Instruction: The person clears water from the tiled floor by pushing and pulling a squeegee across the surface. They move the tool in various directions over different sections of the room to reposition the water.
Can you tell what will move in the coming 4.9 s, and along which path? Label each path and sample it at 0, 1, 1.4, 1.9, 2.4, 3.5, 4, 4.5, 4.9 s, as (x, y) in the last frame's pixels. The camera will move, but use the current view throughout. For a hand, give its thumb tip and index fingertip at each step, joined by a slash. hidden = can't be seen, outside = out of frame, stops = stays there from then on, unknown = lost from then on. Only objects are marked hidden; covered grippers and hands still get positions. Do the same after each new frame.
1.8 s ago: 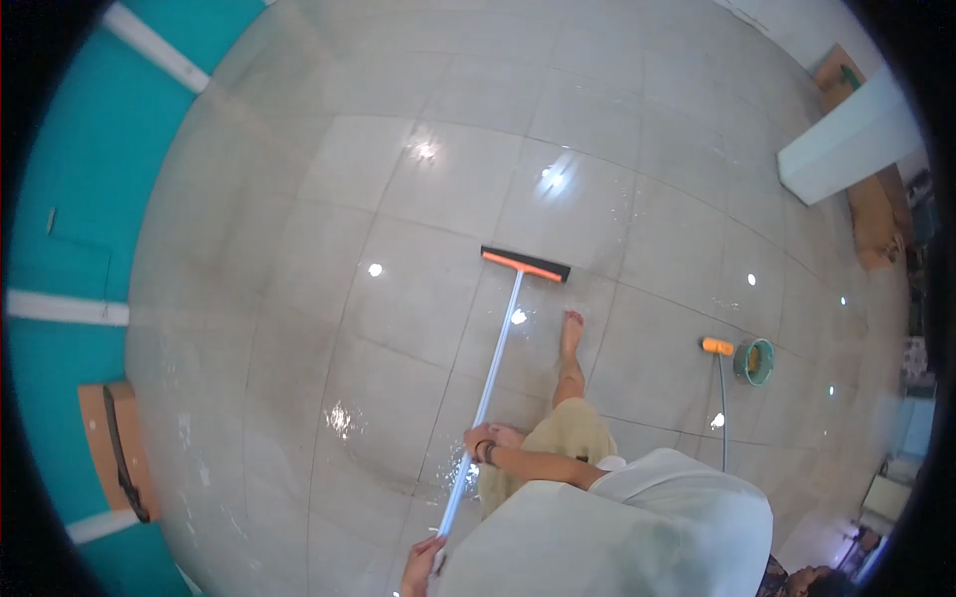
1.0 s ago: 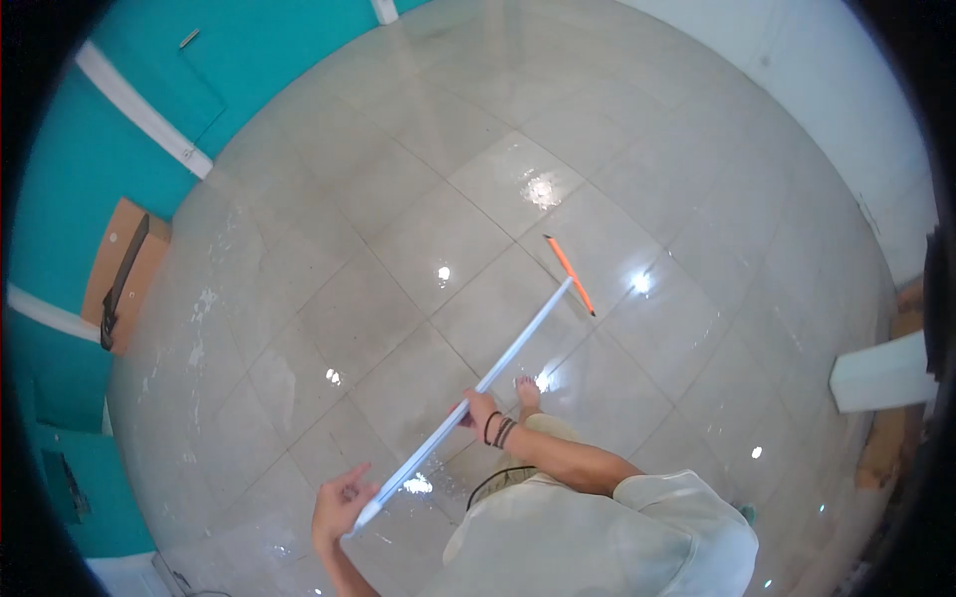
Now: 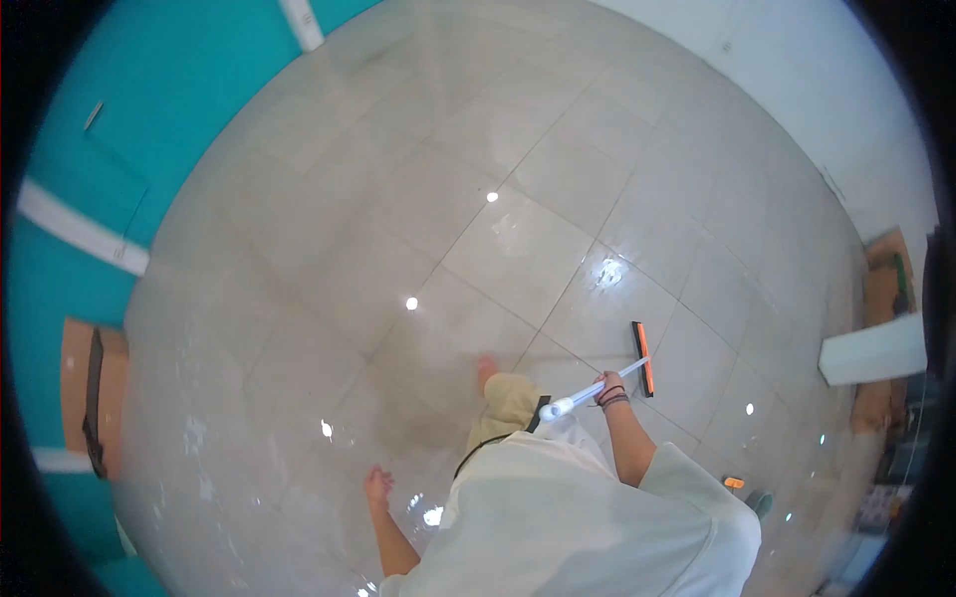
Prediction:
orange floor squeegee with pale blue handle: (620, 373) (583, 280) (563, 210) (572, 114) (566, 59) (610, 38) (626, 71) (612, 157) (595, 181)
left hand: (379, 464)/(383, 463) (380, 346)/(383, 349) (374, 188)/(378, 193) (388, 220)/(389, 227) (453, 65)/(454, 69) (450, 74)/(445, 80) (451, 73)/(448, 80) (463, 101)/(458, 108) (454, 121)/(449, 128)
right hand: (604, 363)/(604, 367) (595, 272)/(592, 269) (579, 214)/(576, 212) (560, 111)/(557, 113) (552, 64)/(552, 66) (606, 50)/(603, 54) (628, 91)/(627, 104) (592, 177)/(586, 195) (563, 169)/(554, 184)

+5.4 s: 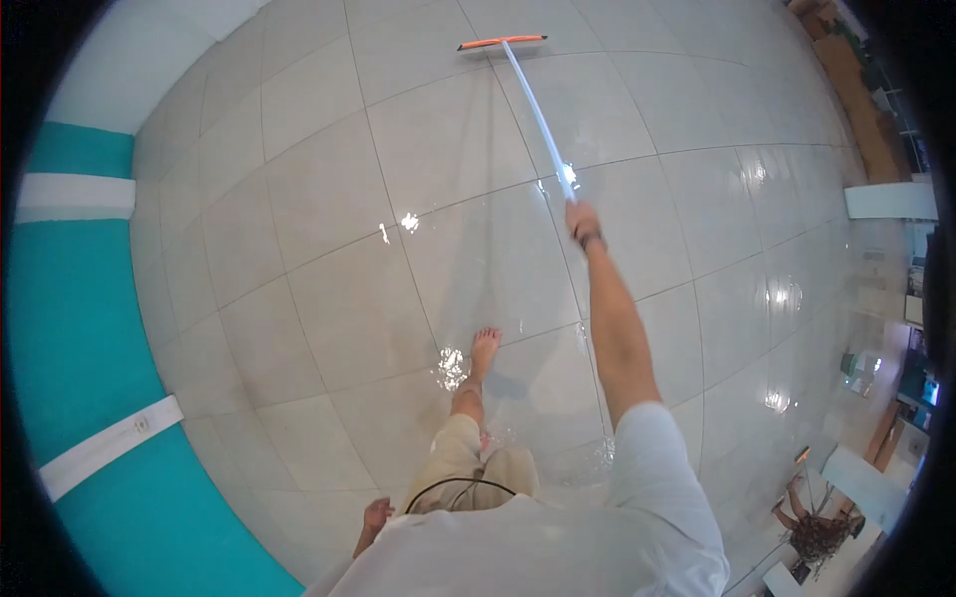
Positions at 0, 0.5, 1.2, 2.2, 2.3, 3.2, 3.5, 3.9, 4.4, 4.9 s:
orange floor squeegee with pale blue handle: (536, 109) (615, 297) (604, 539) (395, 176) (415, 214) (437, 337) (443, 362) (317, 242) (459, 473) hidden
left hand: (388, 498)/(389, 494) (415, 501)/(417, 500) (422, 506)/(421, 504) (415, 263)/(424, 230) (438, 278)/(455, 252) unknown
right hand: (569, 204)/(576, 214) (646, 406)/(649, 414) outside (463, 262)/(472, 293) (476, 321)/(483, 347) unknown

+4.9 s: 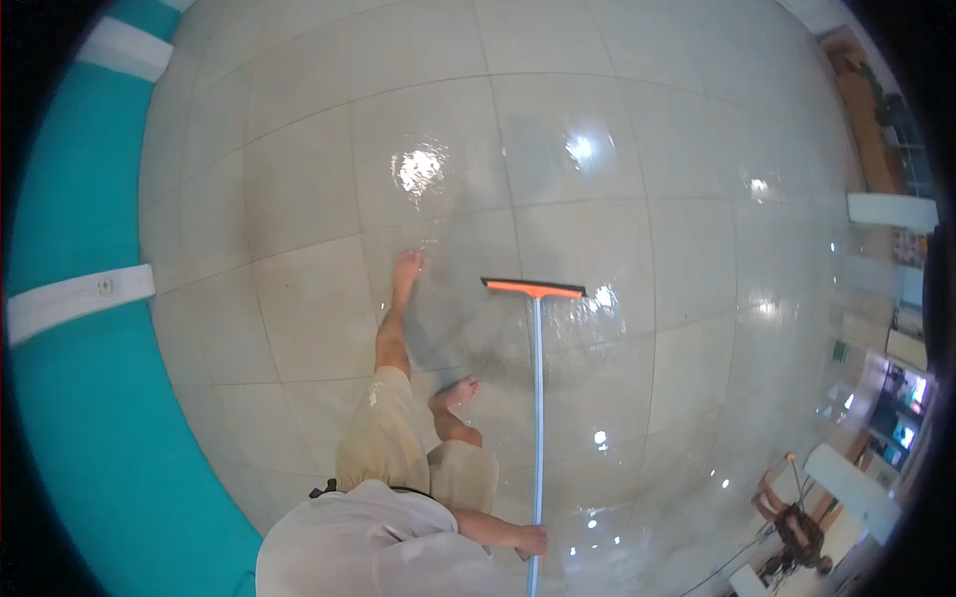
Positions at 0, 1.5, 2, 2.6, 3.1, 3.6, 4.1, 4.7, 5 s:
orange floor squeegee with pale blue handle: hidden (462, 414) (399, 252) (317, 70) (415, 344) (393, 193) (384, 56) (471, 215) (532, 422)

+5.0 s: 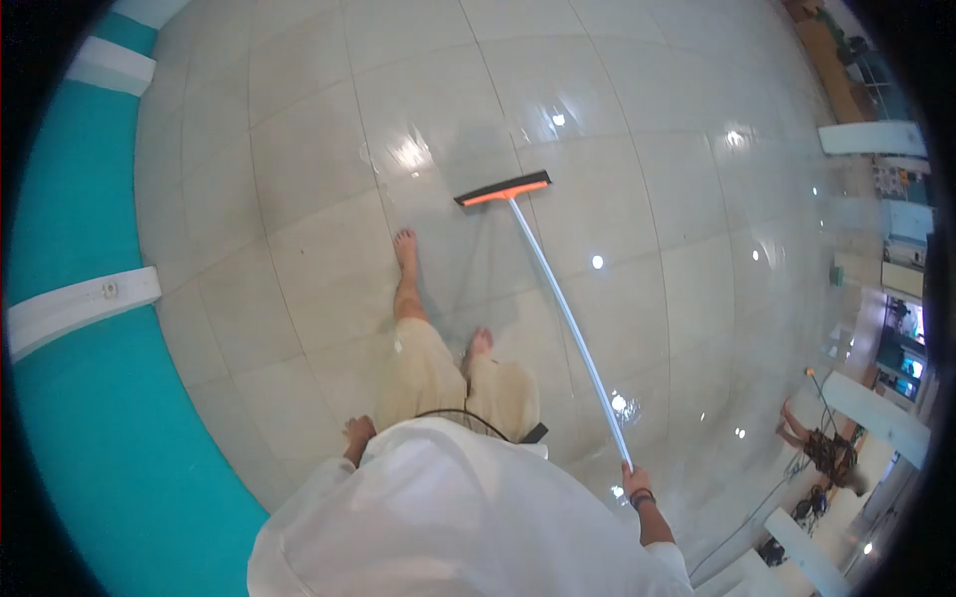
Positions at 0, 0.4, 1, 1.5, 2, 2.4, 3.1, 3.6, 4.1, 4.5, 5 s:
orange floor squeegee with pale blue handle: (572, 325) (621, 472) (633, 213) (651, 310) (671, 450) (648, 298) (333, 147) (313, 86) (276, 1) (258, 125) (238, 81)
left hand: (371, 420)/(366, 417) (379, 426)/(370, 423) (370, 416)/(370, 416) (452, 387)/(443, 380) (470, 456)/(463, 453) (451, 436)/(447, 436) (330, 246)/(345, 245) (266, 211)/(279, 202) (263, 28)/(274, 28) (201, 226)/(216, 222) unknown
right hand: (625, 458)/(629, 467) (641, 574)/(642, 585) (667, 334)/(667, 348) (689, 420)/(691, 431) (693, 542)/(693, 556) (683, 425)/(682, 440) (342, 231)/(355, 237) (326, 122)/(329, 131) (295, 21)/(304, 22) (266, 162)/(278, 165) unknown

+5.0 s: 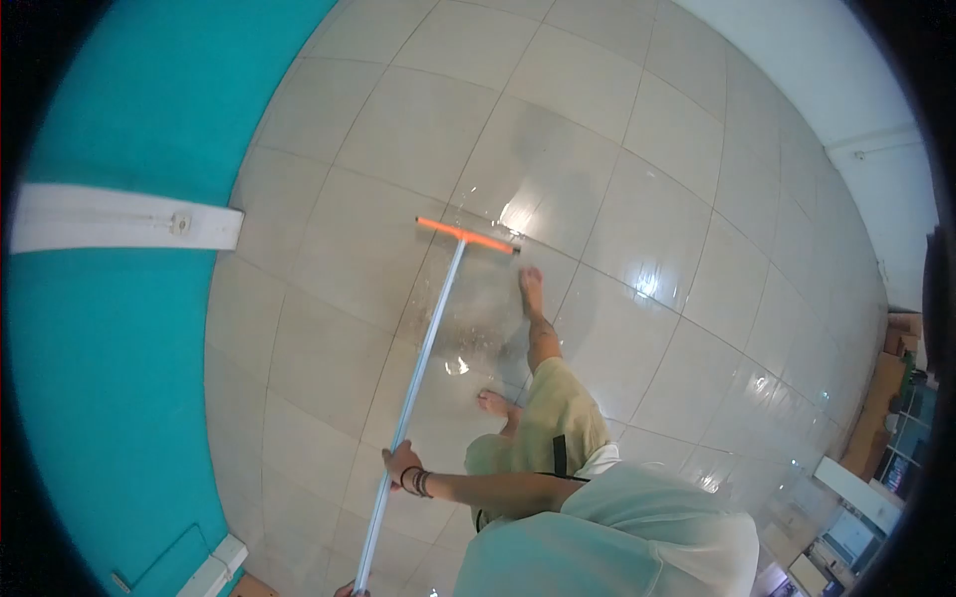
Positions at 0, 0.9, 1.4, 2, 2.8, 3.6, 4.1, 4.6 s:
orange floor squeegee with pale blue handle: (507, 234) (510, 74) (403, 327) (454, 312) (476, 382) (491, 443) (503, 475) (426, 589)

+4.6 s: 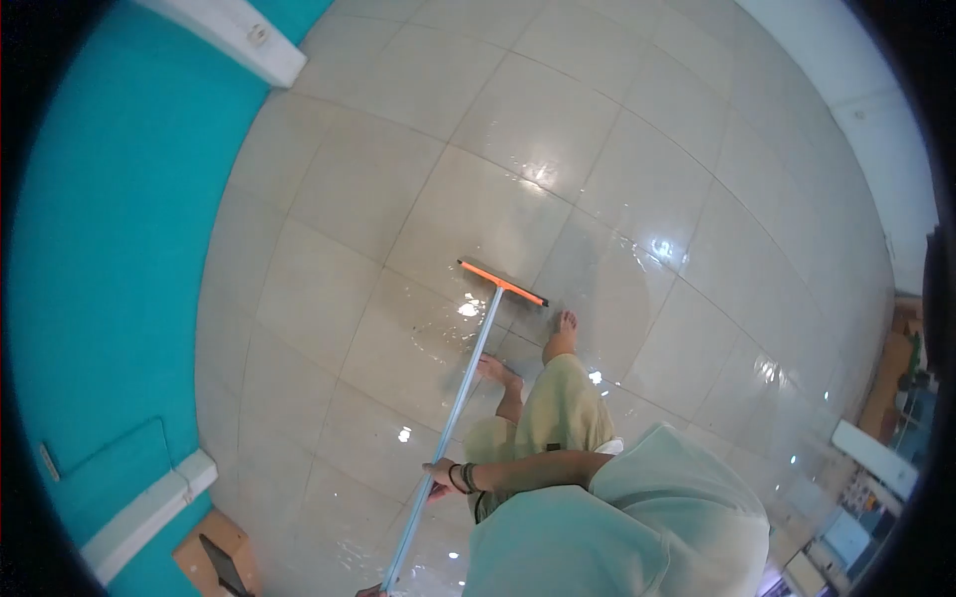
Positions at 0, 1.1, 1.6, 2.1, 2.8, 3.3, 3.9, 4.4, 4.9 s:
orange floor squeegee with pale blue handle: (451, 421) (458, 258) (460, 145) (463, 59) outside (459, 17) (365, 76) outside (480, 69)
left hand: (389, 596)/outside (421, 442)/(435, 441) unknown
right hand: (424, 456)/(427, 474) (445, 315)/(459, 318) unknown

